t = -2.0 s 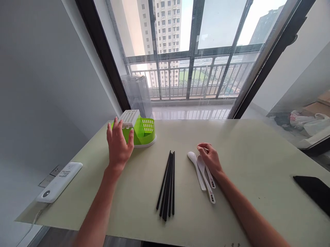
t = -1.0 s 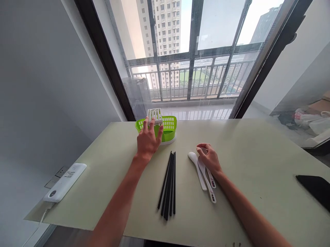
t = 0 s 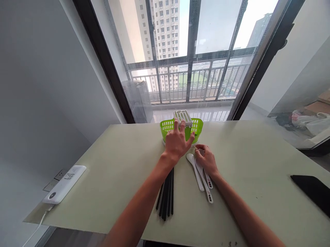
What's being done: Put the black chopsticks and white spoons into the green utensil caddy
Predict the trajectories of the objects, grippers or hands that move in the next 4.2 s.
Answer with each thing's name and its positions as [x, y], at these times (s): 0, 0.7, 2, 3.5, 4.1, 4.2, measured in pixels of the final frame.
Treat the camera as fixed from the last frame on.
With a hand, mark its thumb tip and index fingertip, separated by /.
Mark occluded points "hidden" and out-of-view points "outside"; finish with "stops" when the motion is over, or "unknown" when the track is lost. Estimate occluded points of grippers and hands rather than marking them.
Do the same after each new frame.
green utensil caddy: [182, 129] [191, 130] [194, 132] stops
bunch of black chopsticks: [171, 188] [171, 188] [171, 188] [171, 180] [175, 181] [175, 181]
left hand: [194, 133]/[185, 121] [199, 135]/[195, 123] [151, 148]/[154, 148] [154, 151]/[158, 152] stops
right hand: [196, 150]/[196, 147] [198, 149]/[199, 146] [203, 150]/[203, 150] [172, 182]/[177, 189] [178, 187]/[179, 190] [179, 187]/[180, 191]

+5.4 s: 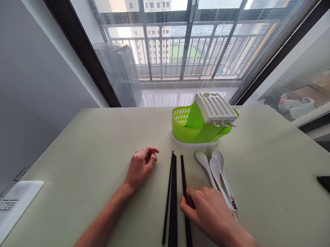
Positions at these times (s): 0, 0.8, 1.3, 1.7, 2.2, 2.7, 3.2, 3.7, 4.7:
bunch of black chopsticks: [186, 200] [185, 200] [188, 196] [186, 198] [187, 198] [187, 198] [187, 197] [180, 175] [156, 123]
left hand: [155, 154]/[160, 152] [155, 154]/[160, 152] [156, 154]/[161, 152] [155, 154]/[160, 152] [156, 154]/[160, 152] [156, 154]/[160, 152] [156, 154]/[160, 153] [165, 162]/[168, 170] [160, 154]/[164, 159]
right hand: [187, 195]/[194, 209] [187, 193]/[193, 204] [188, 189]/[190, 193] [188, 191]/[191, 201] [187, 193]/[191, 203] [188, 193]/[190, 203] [188, 191]/[193, 205] [180, 173]/[189, 189] [150, 127]/[155, 130]

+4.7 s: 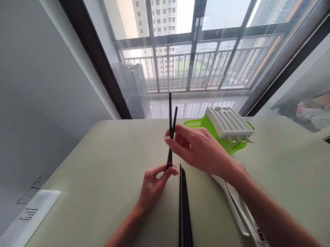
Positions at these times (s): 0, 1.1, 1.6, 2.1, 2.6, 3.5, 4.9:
bunch of black chopsticks: [171, 136] [176, 150] [178, 152] [177, 154] [178, 155] [179, 157] [202, 117]
left hand: [175, 167]/[178, 173] [180, 169]/[183, 167] [181, 170]/[184, 168] [181, 171]/[183, 168] [181, 171]/[184, 169] [180, 173]/[184, 171] [175, 172]/[175, 165]
right hand: [167, 141]/[172, 143] [169, 150]/[180, 153] [172, 147]/[186, 151] [171, 150]/[193, 152] [172, 152]/[191, 156] [177, 149]/[182, 154] [201, 100]/[207, 102]

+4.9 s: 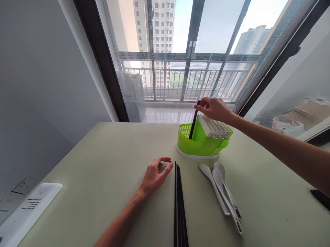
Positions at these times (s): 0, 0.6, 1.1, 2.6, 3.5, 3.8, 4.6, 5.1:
bunch of black chopsticks: [181, 207] [181, 207] [181, 207] [190, 213] [190, 212] [188, 187] [196, 164] [201, 171]
left hand: [172, 164]/[172, 161] [172, 162]/[171, 161] [171, 163]/[169, 163] [172, 166]/[172, 169] [171, 165]/[173, 169] [181, 177]/[187, 180] [192, 192]/[192, 188] [191, 193]/[191, 189]
right hand: [194, 108]/[198, 110] [197, 114]/[199, 118] [207, 152]/[200, 147] [187, 201]/[193, 206] [188, 195]/[195, 205] [188, 176]/[201, 185] [194, 172]/[196, 173] [200, 168]/[200, 176]

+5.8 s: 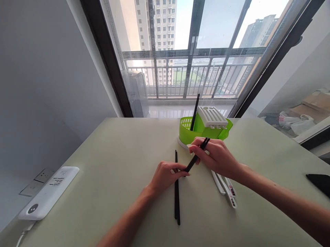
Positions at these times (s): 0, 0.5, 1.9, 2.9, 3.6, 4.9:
bunch of black chopsticks: [197, 156] [197, 159] [193, 112] stops
bunch of black chopsticks: [177, 188] [177, 188] [177, 188] [177, 188] [177, 188] [180, 162]
left hand: [189, 174]/[189, 171] [189, 174]/[188, 169] [182, 162]/[181, 158] [172, 154]/[171, 154] [170, 151]/[169, 152] [178, 155]/[181, 159]
right hand: [190, 147]/[193, 155] [193, 152]/[194, 155] [193, 99]/[194, 106] [182, 149]/[186, 151] [173, 166]/[181, 170] [177, 149]/[181, 153]

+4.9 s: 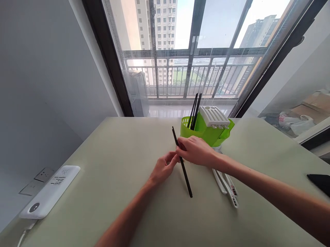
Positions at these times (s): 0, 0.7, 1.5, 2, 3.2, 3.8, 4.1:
bunch of black chopsticks: [182, 161] [183, 145] [182, 146] [183, 144] [195, 108] [194, 112] [194, 112]
right hand: [178, 149]/[183, 153] [184, 139]/[193, 144] [182, 139]/[189, 144] [184, 136]/[191, 140] [196, 95]/[199, 98] [201, 85]/[201, 87] [197, 115]/[198, 119]

